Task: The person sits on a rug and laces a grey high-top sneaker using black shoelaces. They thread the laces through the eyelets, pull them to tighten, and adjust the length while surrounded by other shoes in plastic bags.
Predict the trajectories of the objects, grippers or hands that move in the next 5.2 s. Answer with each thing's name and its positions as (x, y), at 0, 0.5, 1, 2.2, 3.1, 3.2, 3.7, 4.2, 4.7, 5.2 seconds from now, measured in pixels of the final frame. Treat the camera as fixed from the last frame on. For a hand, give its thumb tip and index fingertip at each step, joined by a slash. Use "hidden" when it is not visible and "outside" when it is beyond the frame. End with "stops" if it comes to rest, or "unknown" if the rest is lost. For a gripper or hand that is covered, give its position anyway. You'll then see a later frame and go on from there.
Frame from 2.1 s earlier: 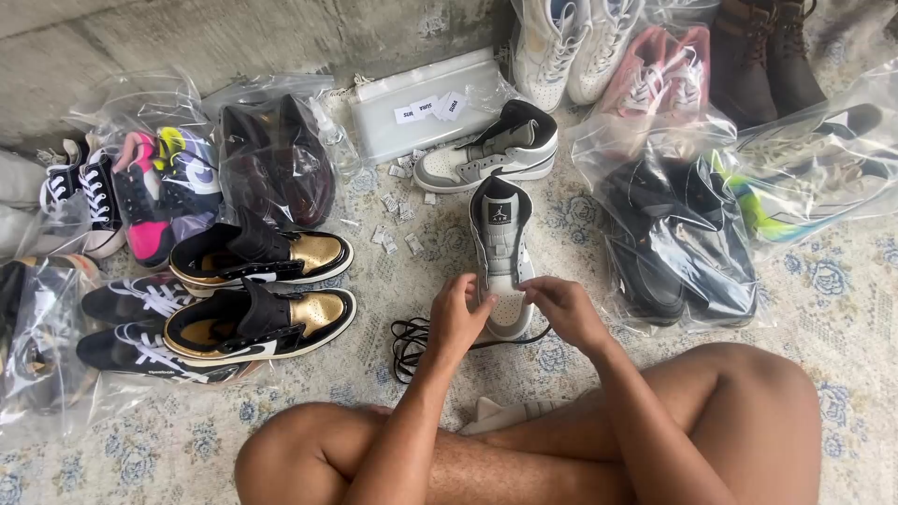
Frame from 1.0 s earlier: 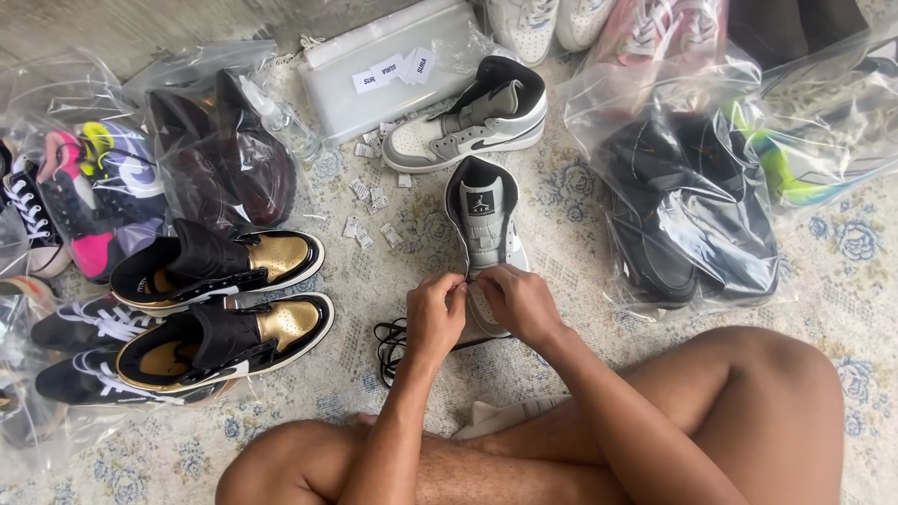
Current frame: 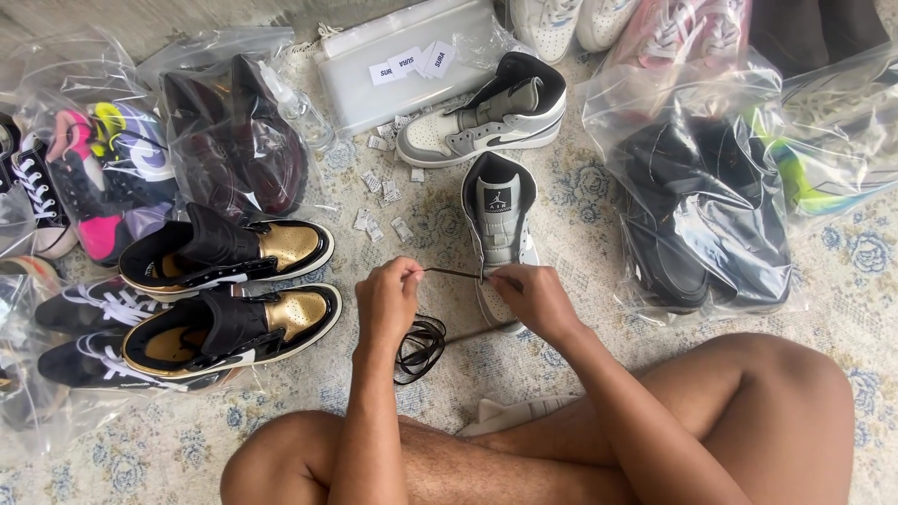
black shoelace: (420, 341) (426, 333) (467, 351) (403, 331) (400, 338) (401, 338) (439, 295) (408, 300) (452, 288) (410, 287)
left hand: (417, 278)/(419, 275) (390, 292)/(396, 297) (476, 279)/(471, 275) (514, 294)/(512, 277) (506, 307)/(508, 252) (516, 294)/(520, 269) (377, 255)/(377, 237) (501, 324)/(505, 318) (393, 269)/(392, 293) (499, 312)/(500, 313)
right hand: (495, 289)/(490, 283) (552, 283)/(548, 286) (541, 285)/(536, 288) (515, 291)/(512, 300) (535, 288)/(528, 305) (526, 290)/(520, 306) (541, 288)/(532, 301) (513, 320)/(504, 323) (567, 283)/(555, 289) (503, 316)/(493, 319)

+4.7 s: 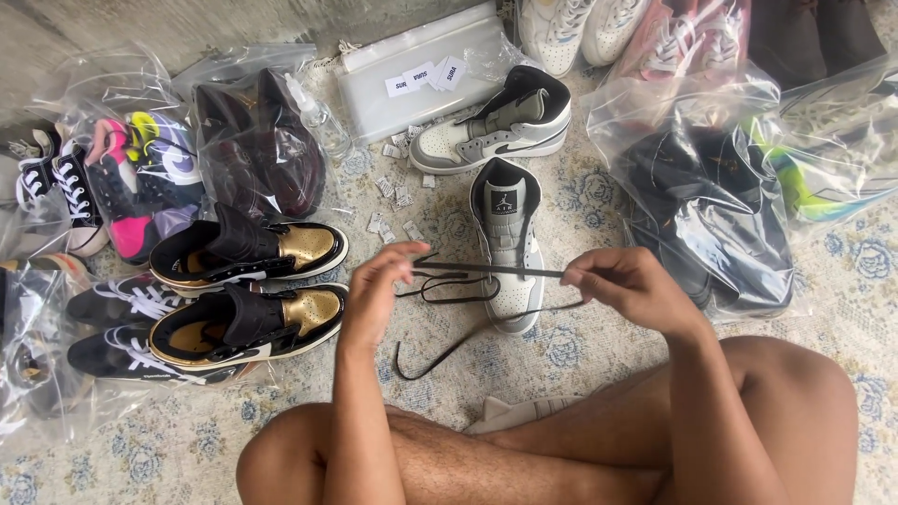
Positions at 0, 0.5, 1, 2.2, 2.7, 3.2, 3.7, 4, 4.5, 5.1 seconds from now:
black shoelace: (463, 281) (424, 280) (451, 278) (480, 286) (443, 278) (463, 288) (421, 282) stops
left hand: (408, 263)/(407, 286) (507, 304)/(509, 307) (411, 273)/(407, 290) (477, 279)/(478, 291) (392, 277)/(389, 280) (442, 272)/(438, 259) (513, 290)/(516, 293) (514, 291)/(518, 288) (509, 282)/(512, 278) (510, 280)/(514, 275)
right hand: (572, 276)/(561, 283) (511, 307)/(502, 311) (577, 277)/(565, 281) (541, 290)/(532, 294) (570, 282)/(568, 283) (542, 286)/(536, 284) (530, 293)/(524, 293) (532, 292)/(523, 290) (539, 273)/(538, 267) (527, 264)/(532, 266)

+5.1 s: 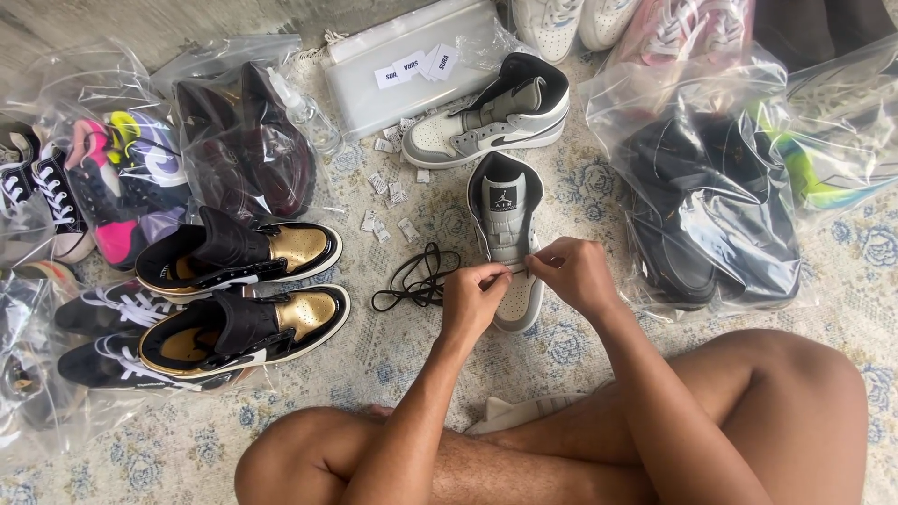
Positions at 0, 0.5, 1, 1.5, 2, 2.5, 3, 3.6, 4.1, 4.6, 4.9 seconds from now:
black shoelace: (420, 281) (420, 282) (420, 282) (423, 282) (423, 282) (425, 282) (424, 283) (432, 282) (538, 272) (515, 271) (513, 270)
left hand: (509, 279)/(512, 273) (514, 278)/(517, 273) (516, 279)/(519, 274) (515, 278)/(522, 274) (514, 278)/(521, 274) (527, 275)/(531, 267) (522, 277)/(526, 269) (519, 278)/(518, 266) (520, 282)/(521, 269) (503, 270)/(514, 261) (499, 277)/(513, 267)
right hand: (526, 262)/(530, 263) (532, 263)/(533, 263) (534, 262)/(534, 264) (534, 262)/(535, 265) (535, 262)/(536, 266) (534, 263)/(533, 264) (542, 273)/(539, 271) (736, 259)/(729, 257) outside (625, 237)/(603, 248) (537, 276)/(542, 273)

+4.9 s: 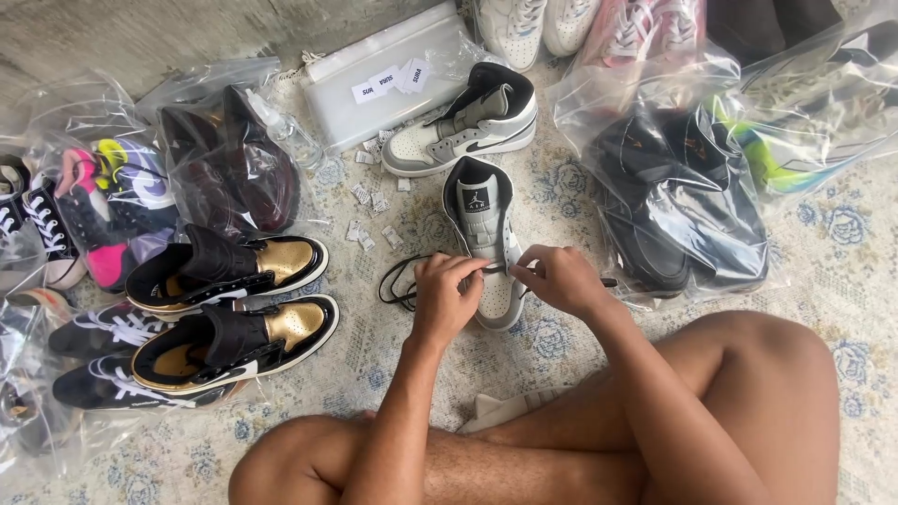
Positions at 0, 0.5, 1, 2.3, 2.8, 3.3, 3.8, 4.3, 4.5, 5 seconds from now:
black shoelace: (491, 268) (496, 271) (513, 269) (435, 291) (472, 306) (471, 305) (463, 305) (450, 276) (469, 296) (496, 287)
left hand: (478, 275)/(490, 265) (466, 287)/(486, 269) (455, 288)/(483, 266) (521, 327)/(528, 317) (459, 285)/(461, 267) (440, 298)/(443, 291) (455, 281)/(455, 280) (347, 276)/(345, 281) (406, 276)/(400, 257) (466, 307)/(464, 304)
right hand: (515, 273)/(520, 270) (567, 262)/(566, 263) (699, 226)/(706, 229) (513, 314)/(507, 298) (546, 339)/(540, 332) (547, 332)/(543, 319) (489, 319)/(481, 271) (489, 319)/(482, 270) (507, 289)/(519, 279) (513, 318)/(530, 301)

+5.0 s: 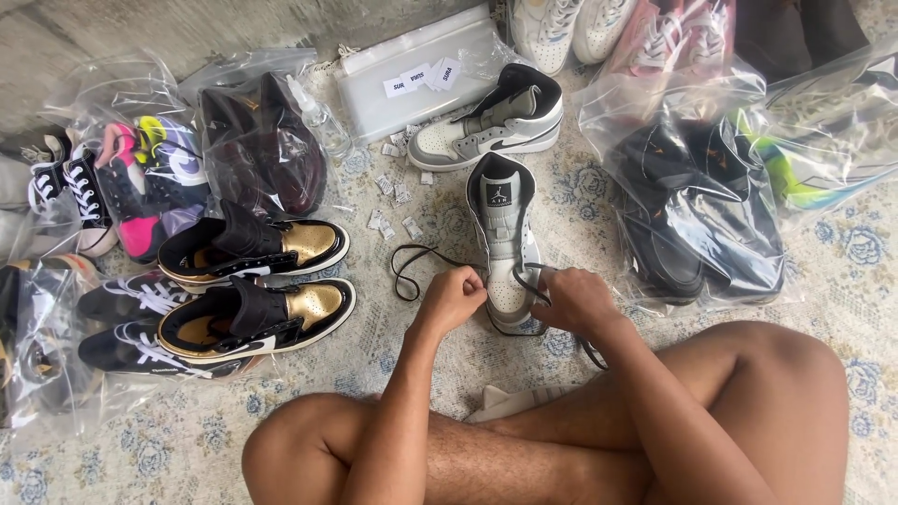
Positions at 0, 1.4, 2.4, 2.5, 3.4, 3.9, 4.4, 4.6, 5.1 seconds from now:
black shoelace: (514, 281) (498, 261) (508, 324) (506, 325) (495, 295) (491, 280) (502, 297) (503, 295) (507, 281)
left hand: (484, 298)/(481, 295) (485, 271)/(477, 264) (469, 269)/(458, 247) (479, 272)/(471, 265) (426, 275)/(427, 275) (384, 281)/(375, 276) (480, 274)/(477, 272) (488, 273)/(483, 269) (470, 274)/(470, 272)
right hand: (528, 312)/(545, 298) (528, 283)/(533, 260) (541, 304)/(539, 298) (539, 274)/(546, 264) (550, 268)/(552, 269) (550, 270)/(550, 270) stops

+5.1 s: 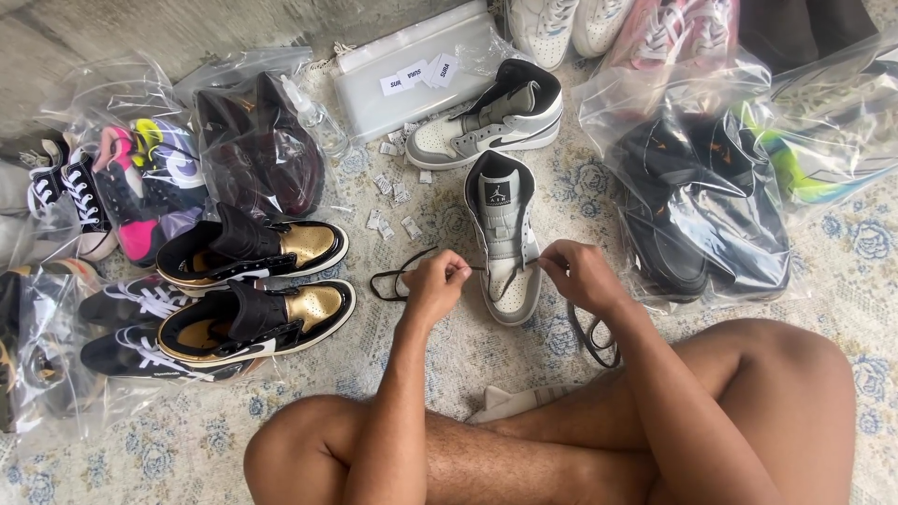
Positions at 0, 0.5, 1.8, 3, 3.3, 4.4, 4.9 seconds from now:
black shoelace: (505, 281) (503, 264) (502, 267) (504, 266) (502, 265) (495, 319) (443, 482)
left hand: (468, 274)/(468, 272) (432, 271)/(432, 270) (477, 272)/(476, 274) (479, 271)/(482, 276) (477, 272)/(477, 275) (392, 320)/(420, 325) unknown
right hand: (543, 268)/(542, 266) (560, 264)/(559, 262) (530, 270)/(530, 269) (529, 269)/(529, 268) (528, 269)/(529, 269) (644, 282)/(633, 323) unknown

